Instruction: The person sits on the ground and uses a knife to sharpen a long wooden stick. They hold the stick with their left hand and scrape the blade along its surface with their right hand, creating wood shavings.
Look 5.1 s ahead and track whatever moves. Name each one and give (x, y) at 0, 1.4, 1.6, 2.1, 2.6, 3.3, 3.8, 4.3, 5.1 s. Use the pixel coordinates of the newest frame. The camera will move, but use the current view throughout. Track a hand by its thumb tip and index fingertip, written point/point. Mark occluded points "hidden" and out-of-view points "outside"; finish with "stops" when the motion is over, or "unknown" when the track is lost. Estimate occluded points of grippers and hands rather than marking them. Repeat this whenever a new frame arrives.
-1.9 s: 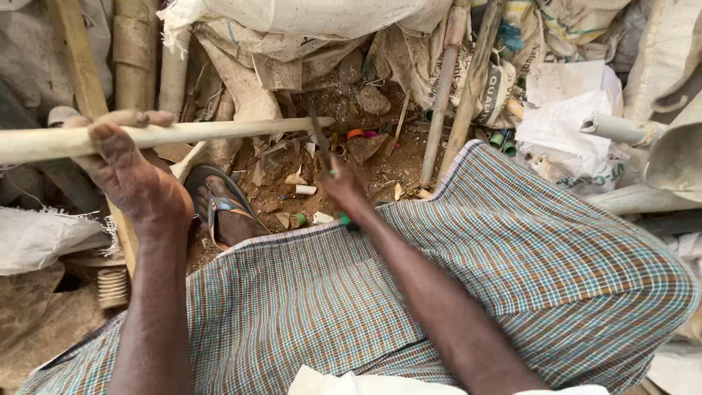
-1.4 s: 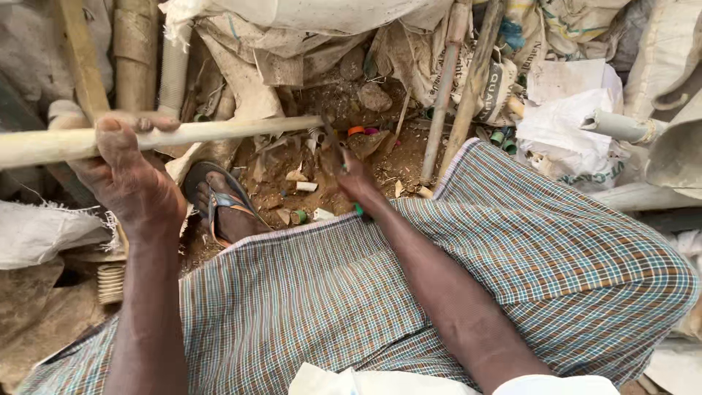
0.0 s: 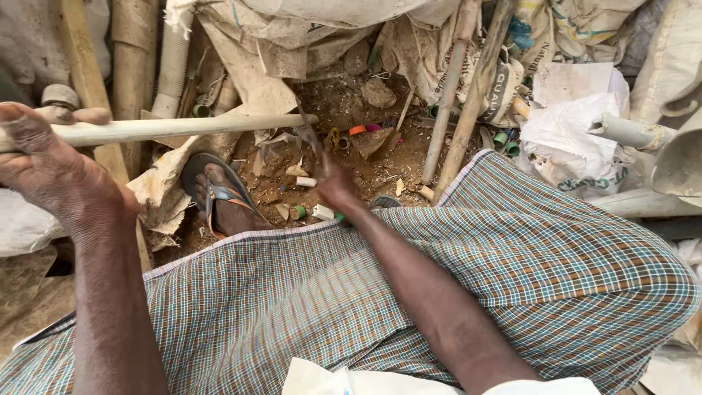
long pale stick with a red stripe: (165, 128) (154, 129) (147, 137) (148, 126) (136, 139) (138, 138) (131, 129) (119, 140) (122, 166)
knife with a green handle: (315, 148) (301, 162) (313, 163) (308, 161) (304, 164) (310, 164) (280, 168) (258, 166) (308, 173)
left hand: (28, 130)/(42, 127) outside/(19, 138) (17, 136)/(33, 132) (2, 135)/(13, 131) (6, 137)/(8, 138) (27, 131)/(17, 133) (56, 134)/(14, 127) outside outside
right hand: (312, 172)/(316, 144) (319, 193)/(316, 159) (318, 187)/(317, 157) (315, 188)/(314, 161) (312, 192)/(311, 156) (314, 192)/(312, 160) (284, 193)/(284, 158) (277, 188)/(269, 157) (304, 189)/(307, 158)

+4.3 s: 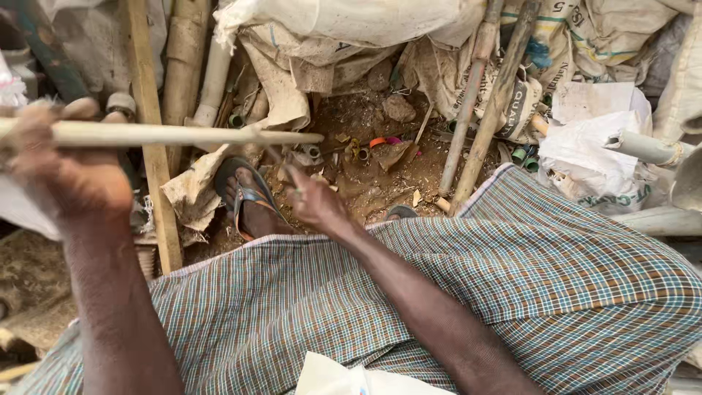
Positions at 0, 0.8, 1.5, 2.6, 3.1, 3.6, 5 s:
long pale stick with a red stripe: (165, 135) (162, 161) (168, 158) (167, 170) (171, 168) hidden (160, 166)
knife with a green handle: (282, 167) (328, 175) (259, 177) (334, 180) (337, 177) (322, 175) (302, 172)
left hand: (39, 130)/(28, 120) outside/(5, 186) outside/(10, 184) outside/(15, 181) outside/(14, 192) unknown
right hand: (298, 189)/(293, 159) (324, 190)/(328, 162) (278, 192)/(269, 162) (327, 184)/(331, 169) (328, 181)/(329, 169) (325, 194)/(327, 170) (297, 199)/(297, 165)

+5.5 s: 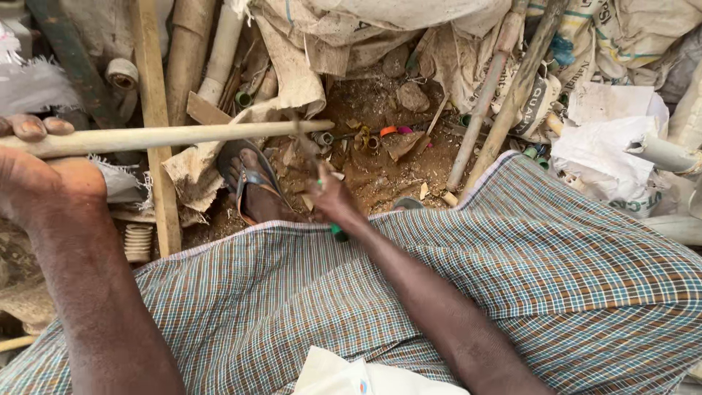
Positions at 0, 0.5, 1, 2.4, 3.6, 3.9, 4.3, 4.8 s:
knife with a green handle: (313, 160) (305, 157) (270, 164) (262, 160) (250, 155) (307, 153) (334, 148) (333, 148)
left hand: outside/(9, 138) outside/(22, 137) outside/(28, 143) outside/(18, 149) outside/(28, 154) (1, 128)/(35, 154) outside/(34, 147) outside/(24, 147)
right hand: (307, 182)/(315, 158) (300, 181)/(306, 147) (280, 180)/(284, 154) (282, 184)/(279, 153) (277, 177)/(269, 149) (310, 171)/(305, 149) (342, 155)/(336, 149) (329, 171)/(323, 137)

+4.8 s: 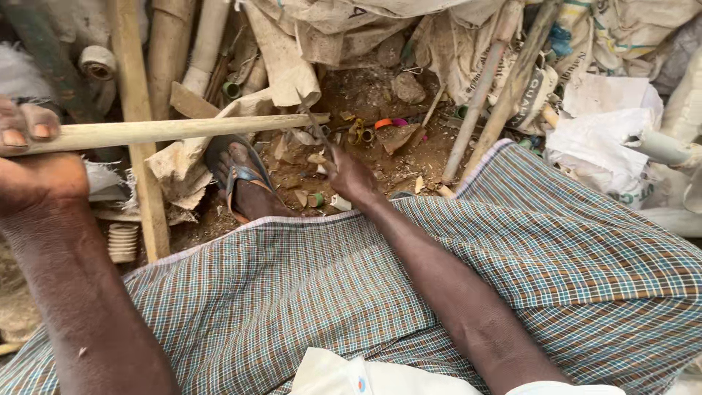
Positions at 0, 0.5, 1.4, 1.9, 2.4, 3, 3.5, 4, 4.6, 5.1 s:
knife with a green handle: (326, 145) (316, 146) (296, 138) (231, 136) (259, 123) (262, 126) (292, 137) (326, 142) (312, 128) (323, 123)
left hand: outside outside/(1, 152) outside outside/(26, 144) outside/(51, 147) outside/(59, 142) outside/(59, 146) outside/(53, 138) outside/(59, 147) outside/(56, 164)
right hand: (321, 168)/(315, 134) (314, 159)/(318, 143) (294, 155)/(293, 131) (255, 155)/(254, 135) (271, 144)/(274, 144) (270, 144)/(279, 138) (295, 156)/(306, 141) (322, 157)/(333, 142) (304, 139)/(320, 130) (320, 133)/(322, 136)

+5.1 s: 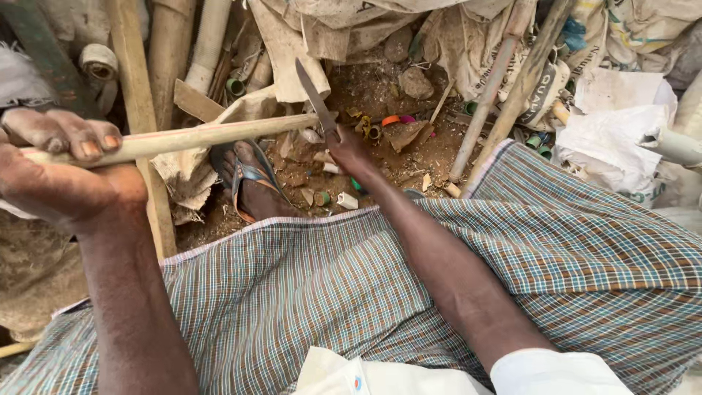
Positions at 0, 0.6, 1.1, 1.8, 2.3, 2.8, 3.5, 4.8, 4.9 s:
long pale stick with a red stripe: (172, 140) (170, 150) (185, 137) (176, 138) (189, 120) (197, 128) (182, 136) (177, 134) (179, 125)
knife with a green handle: (328, 123) (328, 131) (275, 127) (327, 128) (279, 119) (248, 124) (301, 122) (335, 138) (321, 133)
left hand: outside/(63, 160) outside/(66, 172) (7, 130)/(70, 160) (2, 128)/(51, 140) (2, 122)/(58, 140) (29, 110)/(90, 134) (16, 119)/(76, 140) (7, 123)/(80, 142) (6, 122)/(78, 144)
right hand: (325, 132)/(327, 135) (322, 136)/(325, 140) (290, 148)/(291, 147) (321, 140)/(318, 144) (293, 139)/(291, 129) (276, 143)/(280, 153) (304, 137)/(306, 125) (328, 144)/(334, 141) (320, 144)/(324, 141)

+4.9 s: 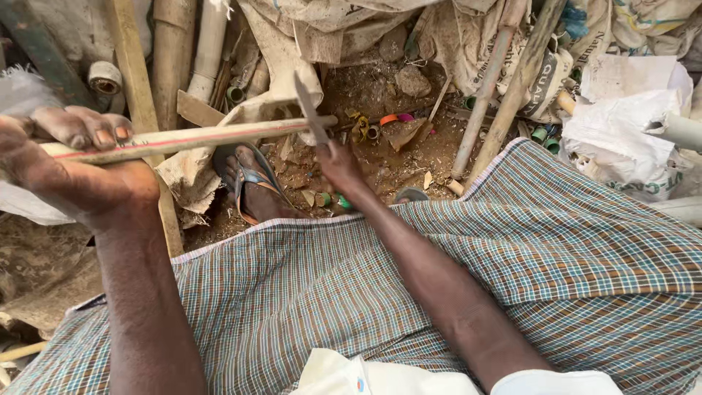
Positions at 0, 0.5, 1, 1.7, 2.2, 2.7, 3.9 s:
long pale stick with a red stripe: (172, 140) (164, 150) (172, 148) (178, 139) (172, 136) (165, 147) (143, 165)
knife with a green handle: (319, 134) (314, 129) (319, 128) (291, 127) (274, 123) (315, 134) (241, 160)
left hand: (4, 153)/(77, 167) outside/(36, 160) outside/(67, 172) (3, 153)/(61, 161) outside/(59, 169) (15, 144)/(65, 147) outside/(15, 202)
right hand: (318, 145)/(324, 142) (316, 134)/(318, 125) (316, 136)/(314, 121) (300, 140)/(300, 141) (287, 144)/(295, 145) (318, 146)/(317, 142) (259, 181)/(268, 183)

